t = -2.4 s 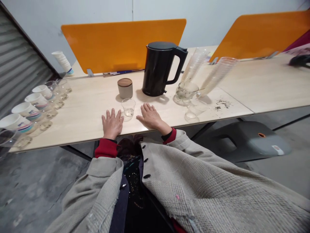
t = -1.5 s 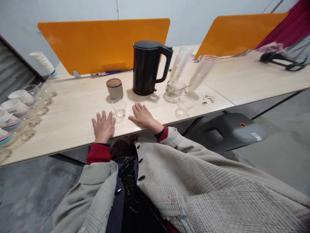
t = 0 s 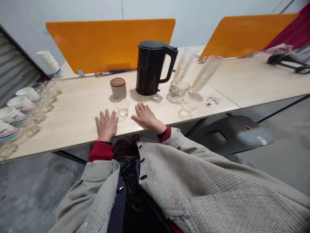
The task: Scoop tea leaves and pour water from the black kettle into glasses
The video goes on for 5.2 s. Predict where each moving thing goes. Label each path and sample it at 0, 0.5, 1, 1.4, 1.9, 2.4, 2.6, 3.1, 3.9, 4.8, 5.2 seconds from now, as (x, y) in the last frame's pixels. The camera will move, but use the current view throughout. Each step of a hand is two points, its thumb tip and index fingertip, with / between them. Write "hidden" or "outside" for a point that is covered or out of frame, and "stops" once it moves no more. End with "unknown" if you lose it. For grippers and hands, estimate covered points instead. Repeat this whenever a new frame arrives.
right hand: (131, 116)/(135, 106) (131, 116)/(135, 106) (131, 116)/(135, 106) (131, 116)/(129, 108) (132, 116)/(130, 107) (131, 116)/(131, 107) (131, 116)/(131, 108) (131, 116)/(131, 107) (131, 116)/(131, 107) (184, 81)/(191, 75) unknown

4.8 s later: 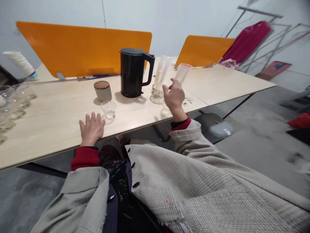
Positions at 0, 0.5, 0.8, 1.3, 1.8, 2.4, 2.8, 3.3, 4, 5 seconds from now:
long gold spoon: hidden hidden (167, 81) (119, 100) (114, 107) (120, 97) (167, 77) (164, 91) stops

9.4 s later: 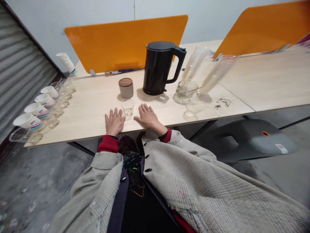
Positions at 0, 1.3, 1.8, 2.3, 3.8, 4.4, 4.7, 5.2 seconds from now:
clear plastic cup with tea: (128, 108) (123, 109) (44, 136) (43, 136) (43, 136) hidden hidden hidden
clear plastic cup: (194, 109) (194, 109) (194, 109) (194, 109) (194, 109) (194, 109) (194, 109) (172, 113)
left hand: (124, 116)/(121, 110) (129, 111)/(119, 104) (57, 135)/(38, 137) (55, 135)/(36, 138) (58, 140)/(32, 144) (120, 115)/(116, 110) stops
right hand: (134, 117)/(139, 107) (135, 119)/(140, 109) (136, 119)/(141, 110) (136, 119)/(140, 111) (136, 119)/(140, 109) (153, 109)/(152, 102) (197, 106)/(196, 102) (177, 104)/(174, 108)

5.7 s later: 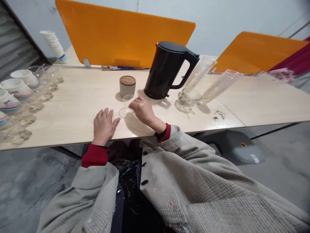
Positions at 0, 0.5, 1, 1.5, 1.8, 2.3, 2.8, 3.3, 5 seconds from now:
long gold spoon: (195, 99) (195, 99) (195, 99) (195, 99) (195, 99) (195, 99) (195, 99) (195, 99) (182, 100)
grey ceramic tea canister: (127, 88) (127, 88) (127, 88) (137, 89) (143, 108) (126, 122) (123, 123) (126, 121) (127, 123)
round wooden lid: (127, 80) (127, 80) (127, 80) (139, 80) (147, 99) (127, 114) (125, 116) (154, 100) (165, 110)
left hand: (118, 119)/(113, 112) (118, 119)/(114, 112) (118, 119)/(114, 112) (118, 118)/(113, 112) (119, 119)/(113, 111) (128, 133)/(122, 111) (130, 131)/(123, 113) (128, 130)/(121, 113) (130, 134)/(121, 112)
right hand: (130, 105)/(128, 109) (129, 103)/(124, 100) (122, 84)/(128, 73) (134, 86)/(138, 74) (140, 108)/(144, 89) (119, 126)/(123, 105) (116, 122)/(121, 106) (147, 104)/(152, 91) (213, 103)/(202, 106)

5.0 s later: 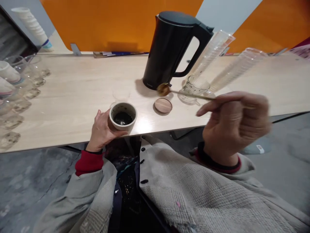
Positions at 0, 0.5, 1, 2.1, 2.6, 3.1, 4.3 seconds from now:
long gold spoon: (186, 95) (134, 116) (132, 108) (127, 90) (195, 75) (199, 87) (205, 91)
round wooden lid: (163, 106) (163, 106) (163, 106) (163, 106) (163, 106) (163, 106) (130, 109)
right hand: (229, 98)/(213, 101) (130, 113)/(131, 118) (144, 94)/(143, 102) (135, 90)/(132, 93) (215, 75)/(205, 78) (207, 80)/(204, 84) (121, 120)/(119, 96)

